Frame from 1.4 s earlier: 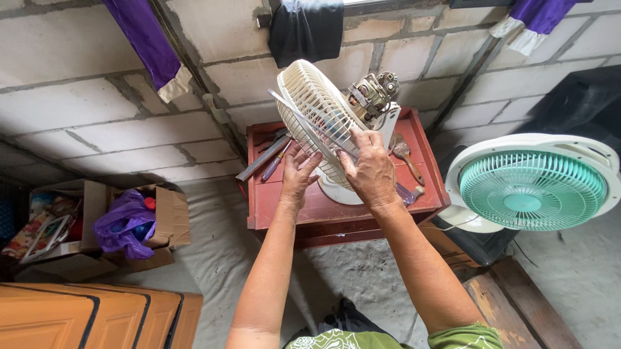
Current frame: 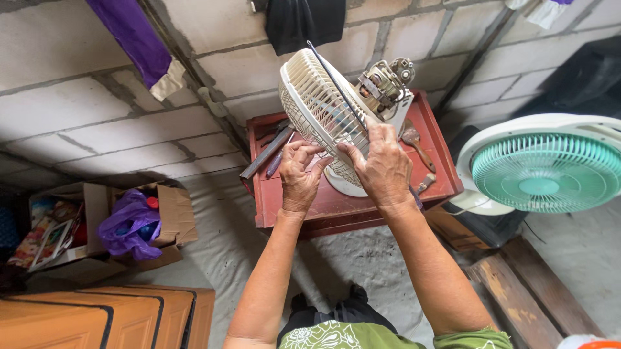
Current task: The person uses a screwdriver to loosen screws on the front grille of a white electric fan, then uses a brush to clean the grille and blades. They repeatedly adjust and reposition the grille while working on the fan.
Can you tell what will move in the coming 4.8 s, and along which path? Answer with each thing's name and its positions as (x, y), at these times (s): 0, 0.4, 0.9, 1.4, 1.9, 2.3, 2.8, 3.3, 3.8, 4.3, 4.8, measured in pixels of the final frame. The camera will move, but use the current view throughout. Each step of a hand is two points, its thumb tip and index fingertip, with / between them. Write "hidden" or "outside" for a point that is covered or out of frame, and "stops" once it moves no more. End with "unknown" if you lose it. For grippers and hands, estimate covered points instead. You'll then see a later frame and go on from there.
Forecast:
long screwdriver with purple handle: (364, 126) (365, 123) (362, 163) (329, 214) (345, 256) (345, 280) (394, 242) (456, 160) (455, 132) (470, 118) (464, 168)
white table fan with blue blades: (332, 116) (335, 115) (338, 118) (344, 121) (344, 121) (342, 122) (345, 126) (354, 122) (346, 124) (346, 128) (337, 124)
left hand: (332, 158)/(322, 148) (334, 160)/(324, 150) (302, 152)/(298, 138) (298, 158)/(302, 157) (310, 160)/(314, 151) (330, 161)/(316, 145) (338, 166)/(306, 138) (315, 144)/(295, 121) (333, 119)/(329, 99) (332, 126)/(327, 109) (313, 132)/(285, 110)
right hand: (339, 146)/(367, 115) (348, 143)/(365, 114) (366, 172)/(363, 159) (336, 231)/(321, 205) (329, 242)/(330, 231) (329, 261)/(331, 252) (361, 216)/(357, 212) (422, 142)/(400, 154) (455, 108)/(414, 155) (466, 86)/(430, 136) (450, 137)/(401, 175)

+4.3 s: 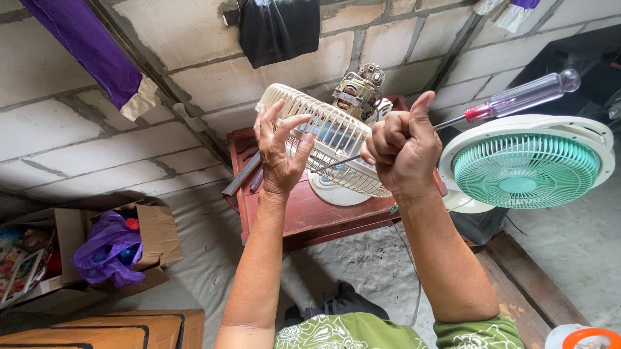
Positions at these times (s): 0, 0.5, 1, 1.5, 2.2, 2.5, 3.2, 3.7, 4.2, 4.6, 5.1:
long screwdriver with purple handle: (444, 125) (441, 177) (363, 142) (354, 128) (363, 138) (361, 136) (358, 135) (379, 145) (383, 188) (386, 188) (400, 178)
white table fan with blue blades: (326, 139) (318, 134) (319, 133) (317, 130) (320, 136) (318, 136) (323, 138) (339, 146) (353, 147) (362, 146) (370, 145)
left hand: (311, 137)/(306, 121) (294, 144)/(264, 123) (299, 152)/(279, 135) (316, 162)/(287, 134) (313, 166)/(291, 150) (310, 164)/(284, 146) (306, 153)/(284, 140) (307, 169)/(270, 133) (309, 172)/(281, 165) (303, 176)/(275, 157) (299, 147)/(287, 124)
right hand: (438, 95)/(407, 144) (425, 148)/(381, 186) (342, 143)/(351, 136) (323, 142)/(346, 113) (336, 132)/(344, 118) (333, 137)/(346, 124) (313, 135)/(338, 115) (339, 132)/(363, 116) (350, 175)/(393, 164) (348, 177)/(404, 155) (351, 167)/(413, 146)

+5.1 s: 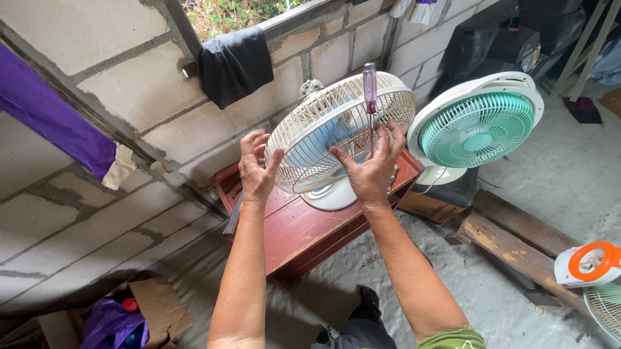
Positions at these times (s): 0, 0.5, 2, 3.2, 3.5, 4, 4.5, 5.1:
long screwdriver with purple handle: (373, 148) (376, 140) (369, 147) (301, 192) (259, 208) (268, 210) (268, 197) (266, 209)
white table fan with blue blades: (340, 133) (345, 134) (341, 137) (301, 131) stops
left hand: (281, 150)/(264, 137) (302, 136)/(292, 124) (310, 105)/(304, 111) (225, 201)/(221, 189) (206, 230)/(207, 220) (206, 246)/(210, 239) (212, 250)/(218, 245) (228, 214)/(234, 206)
right hand: (331, 151)/(374, 121) (326, 149)/(382, 109) (328, 150)/(367, 131) (294, 191)/(293, 185) (256, 213)/(249, 208) (274, 220)/(264, 219) (274, 208)/(269, 201) (283, 193)/(278, 181)

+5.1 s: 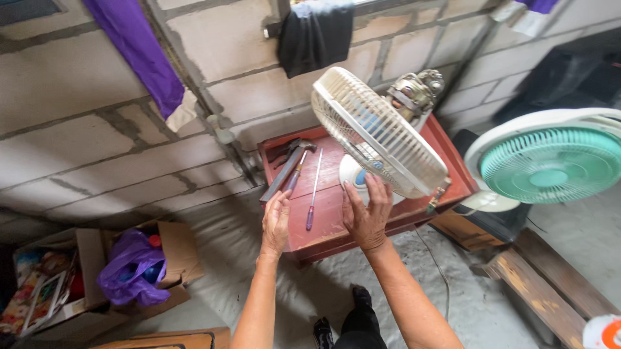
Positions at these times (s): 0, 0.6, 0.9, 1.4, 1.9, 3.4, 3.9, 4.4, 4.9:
white table fan with blue blades: (378, 134) (399, 152) (425, 153) (434, 134) (435, 132) (435, 142) stops
left hand: (286, 200)/(289, 192) (322, 187)/(312, 167) (367, 170)/(347, 138) (397, 141)/(375, 112) (391, 132)/(376, 119) (404, 141)/(382, 115) (422, 130)/(401, 95) (414, 122)/(392, 95) (418, 127)/(398, 97)
right hand: (346, 194)/(349, 183) (428, 192)/(461, 171) (485, 167)/(504, 143) (492, 123)/(511, 106) (412, 166)/(483, 129) (399, 167)/(436, 142) (416, 169)/(461, 141) (415, 151)/(460, 111) (418, 159)/(460, 120)

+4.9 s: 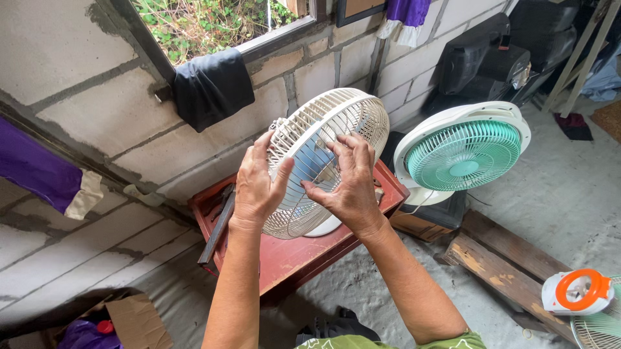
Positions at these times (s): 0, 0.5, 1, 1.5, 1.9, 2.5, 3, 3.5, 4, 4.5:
white table fan with blue blades: (322, 160) (322, 162) (326, 171) (318, 170) (298, 188) (271, 176) (266, 175) (273, 173) stops
left hand: (291, 157)/(271, 131) (285, 146)/(280, 142) (299, 155)/(288, 141) (292, 152)/(277, 134) (290, 164)/(281, 151) (256, 178)/(211, 163) (277, 207)/(223, 180) (283, 205)/(238, 190) (291, 209)/(241, 191) (295, 207)/(243, 194)
right hand: (303, 186)/(327, 142) (295, 190)/(334, 145) (302, 207)/(337, 166) (306, 204)/(328, 172) (320, 194)/(322, 166) (294, 194)/(297, 174) (291, 189)/(279, 175) (290, 190)/(273, 177) (286, 195)/(278, 180) (286, 189)/(281, 173)

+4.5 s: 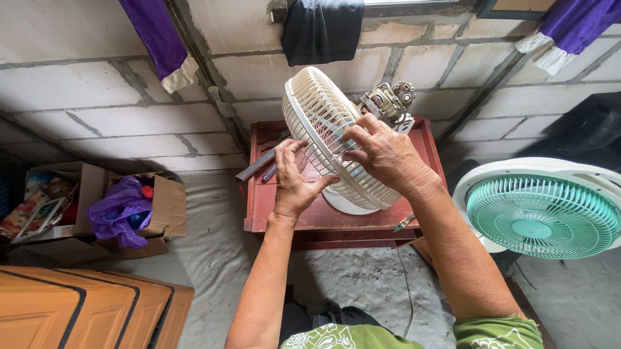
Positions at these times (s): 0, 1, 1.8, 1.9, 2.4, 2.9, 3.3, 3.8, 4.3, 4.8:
white table fan with blue blades: (340, 139) (342, 140) (336, 139) (335, 140) (336, 142) (338, 140) (344, 133) (342, 137) (332, 129) (329, 126)
left hand: (341, 178)/(303, 142) (327, 158)/(303, 139) (327, 155)/(303, 140) (327, 156)/(303, 140) (329, 157)/(304, 142) (326, 148)/(301, 141) (319, 150)/(300, 134) (310, 157)/(290, 140) (318, 166)/(304, 155) (319, 169)/(306, 157)
right hand: (343, 156)/(347, 140) (339, 145)/(346, 137) (340, 166)/(342, 137) (342, 167)/(342, 140) (343, 163)/(344, 139) (343, 163)/(340, 141) (355, 148)/(356, 142) (353, 163)/(357, 145) (329, 168)/(325, 146) (322, 167)/(320, 145)

